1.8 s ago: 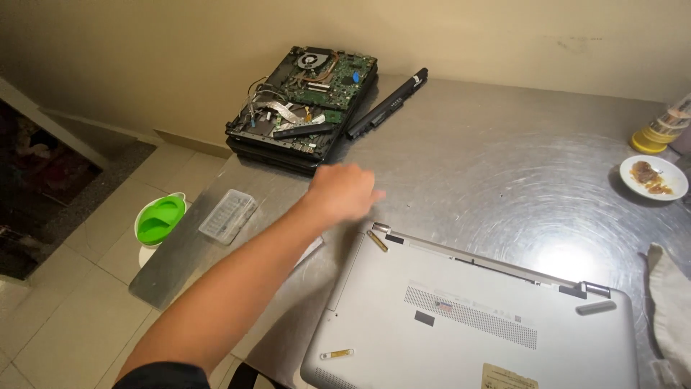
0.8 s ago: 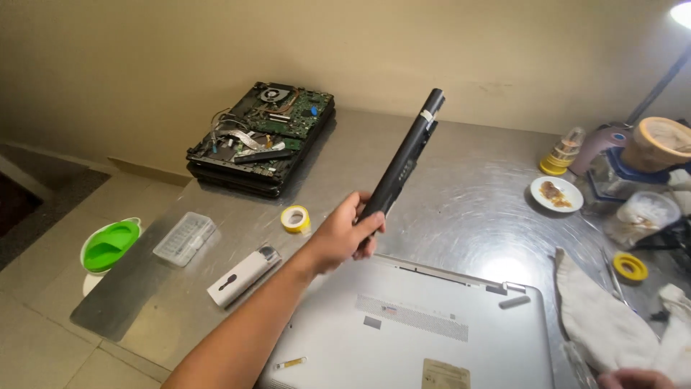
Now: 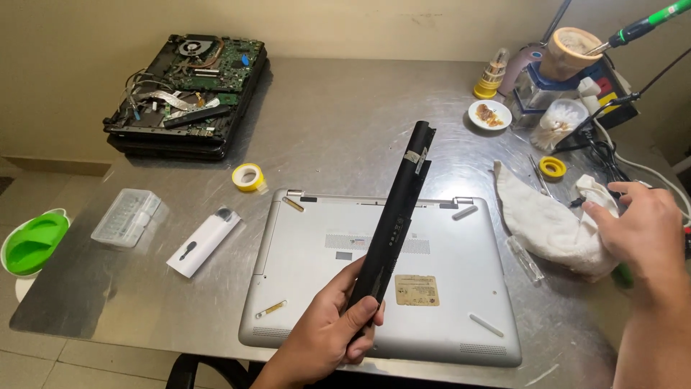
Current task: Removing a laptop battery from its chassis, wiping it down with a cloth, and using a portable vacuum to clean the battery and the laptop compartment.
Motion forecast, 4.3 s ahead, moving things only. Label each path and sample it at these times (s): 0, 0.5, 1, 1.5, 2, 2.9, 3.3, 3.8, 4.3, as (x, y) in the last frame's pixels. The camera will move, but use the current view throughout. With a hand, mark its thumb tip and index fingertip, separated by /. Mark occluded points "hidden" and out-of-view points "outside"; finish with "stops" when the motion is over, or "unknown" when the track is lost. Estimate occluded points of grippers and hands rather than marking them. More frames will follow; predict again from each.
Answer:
long black laptop battery: (393, 227) (408, 230) (446, 254) (454, 256) (452, 254) (410, 256) (404, 245) (442, 231) (390, 163)
stained white cloth: (556, 227) (563, 226) (464, 267) (463, 266) (464, 267) (503, 284) (512, 257) (527, 251) (527, 251)
left hand: (375, 300)/(383, 256) (383, 309)/(389, 274) (422, 316)/(435, 283) (438, 327)/(437, 272) (434, 324)/(434, 274) (382, 282)/(413, 284) (410, 294)/(395, 244) (370, 238)/(381, 200) (303, 158)/(308, 137)
right hand: (588, 204)/(612, 188) (623, 192)/(629, 185) (489, 238)/(484, 232) (482, 255)/(487, 250) (483, 249)/(486, 243) (563, 246)/(539, 233) (545, 241)/(587, 209) (442, 212)/(429, 219) (402, 170)/(390, 159)

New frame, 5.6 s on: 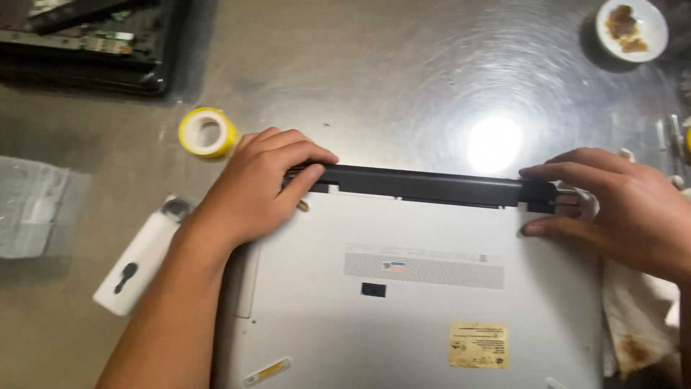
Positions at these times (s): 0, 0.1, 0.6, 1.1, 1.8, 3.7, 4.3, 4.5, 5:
long black laptop battery: (426, 187) (430, 186) (429, 185) (434, 190) (440, 194) (422, 199) (426, 197) (418, 193) (423, 208)
left hand: (320, 169)/(333, 162) (332, 179)/(344, 164) (360, 184)/(360, 164) (363, 202)/(358, 167) (376, 216)/(370, 165) (309, 186)/(317, 169) (317, 183)/(335, 172) (346, 234)/(333, 166) (352, 235)/(337, 179)
right hand: (532, 233)/(527, 176) (538, 239)/(539, 177) (553, 212)/(540, 175) (558, 196)/(537, 187) (512, 247)/(547, 192) unknown

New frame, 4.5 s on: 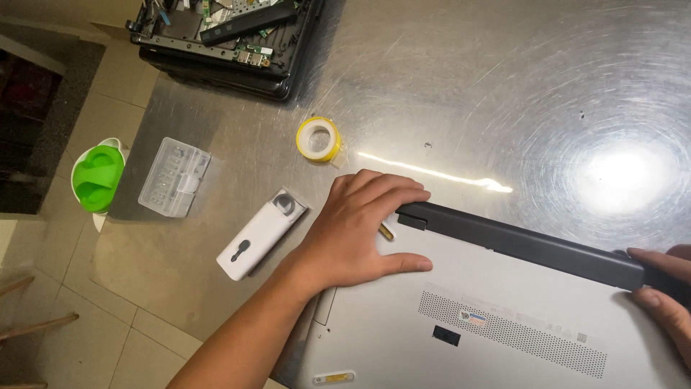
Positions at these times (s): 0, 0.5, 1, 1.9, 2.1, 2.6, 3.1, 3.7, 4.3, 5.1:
long black laptop battery: (516, 242) (516, 250) (521, 251) stops
left hand: (429, 265)/(428, 195) (435, 267)/(429, 208) (426, 229)/(427, 207) (404, 218)/(420, 197) (411, 220)/(424, 201) (411, 220)/(420, 203) (411, 220)/(419, 199) (446, 225)/(426, 206) (413, 224)/(419, 206) (438, 232)/(438, 213)

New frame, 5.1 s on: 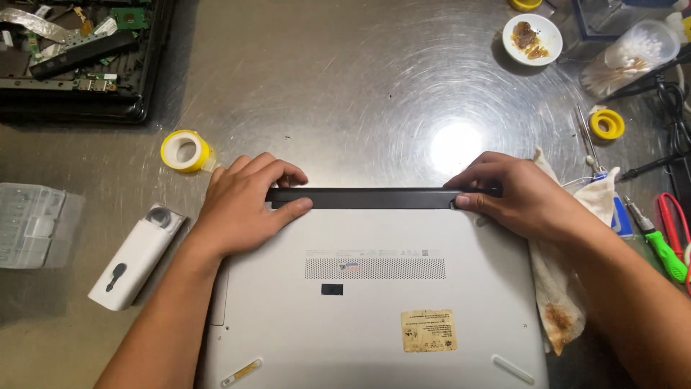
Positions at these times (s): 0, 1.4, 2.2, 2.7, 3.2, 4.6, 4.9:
left hand: (302, 200)/(301, 187) (265, 207)/(279, 177) (296, 198)/(298, 186) (270, 205)/(293, 180) (274, 203)/(290, 183) (249, 178)/(258, 156) (274, 251)/(260, 213)
right hand: (457, 200)/(448, 188) (480, 205)/(470, 190) (449, 203)/(438, 193) (472, 205)/(460, 198) (471, 205)/(461, 187) (478, 206)/(461, 189) (499, 217)/(486, 204)

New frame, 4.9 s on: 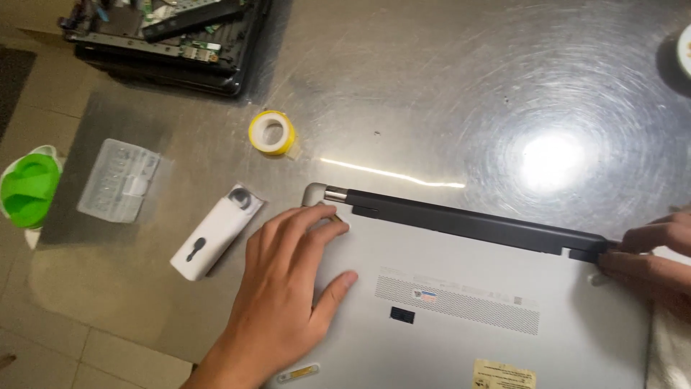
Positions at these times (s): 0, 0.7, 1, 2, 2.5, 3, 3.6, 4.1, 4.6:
long black laptop battery: (473, 225) (473, 225) (473, 225) (467, 219) (458, 217) (462, 212) (465, 210) (464, 192) (466, 191)
left hand: (352, 271)/(342, 225) (381, 299)/(362, 232) (438, 260)/(422, 220) (538, 243)/(518, 223) (529, 246)/(520, 218) (528, 241)/(534, 213) (502, 239)/(498, 201) (497, 220)/(500, 187) (499, 220)/(502, 186)
right hand: (614, 273)/(600, 254) (607, 306)/(586, 258) (607, 302)/(581, 256) (610, 254)/(624, 263) (612, 257)/(610, 261) outside outside outside outside

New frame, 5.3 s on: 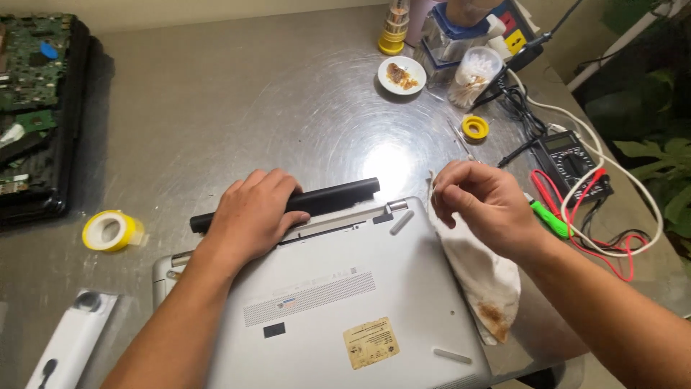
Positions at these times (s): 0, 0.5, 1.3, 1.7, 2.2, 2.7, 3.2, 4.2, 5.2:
long black laptop battery: (288, 205) (301, 194) (337, 192) (260, 194) outside (140, 338) (154, 343) outside (179, 208)
white portable vacuum cleaner: (71, 344) (71, 344) (71, 344) (71, 344) (71, 344) (71, 344) (71, 344) (416, 333) (348, 202)
silver laptop: (317, 325) (317, 325) (317, 325) (317, 325) (317, 325) (317, 325) (317, 325) (318, 303) (285, 180)
left hand: (302, 217)/(297, 193) (318, 191)/(319, 195) (311, 194)/(325, 175) (255, 198)/(264, 176) outside/(140, 363) (126, 354)/(144, 317) (147, 364)/(146, 321) outside/(135, 376) (181, 219)/(154, 191)
right hand: (448, 188)/(442, 193) (414, 157)/(394, 148) (359, 169)/(349, 169) (428, 348)/(398, 288) outside/(415, 341) (422, 361)/(412, 299) outside/(120, 363) (417, 369)/(397, 322) (351, 231)/(343, 191)

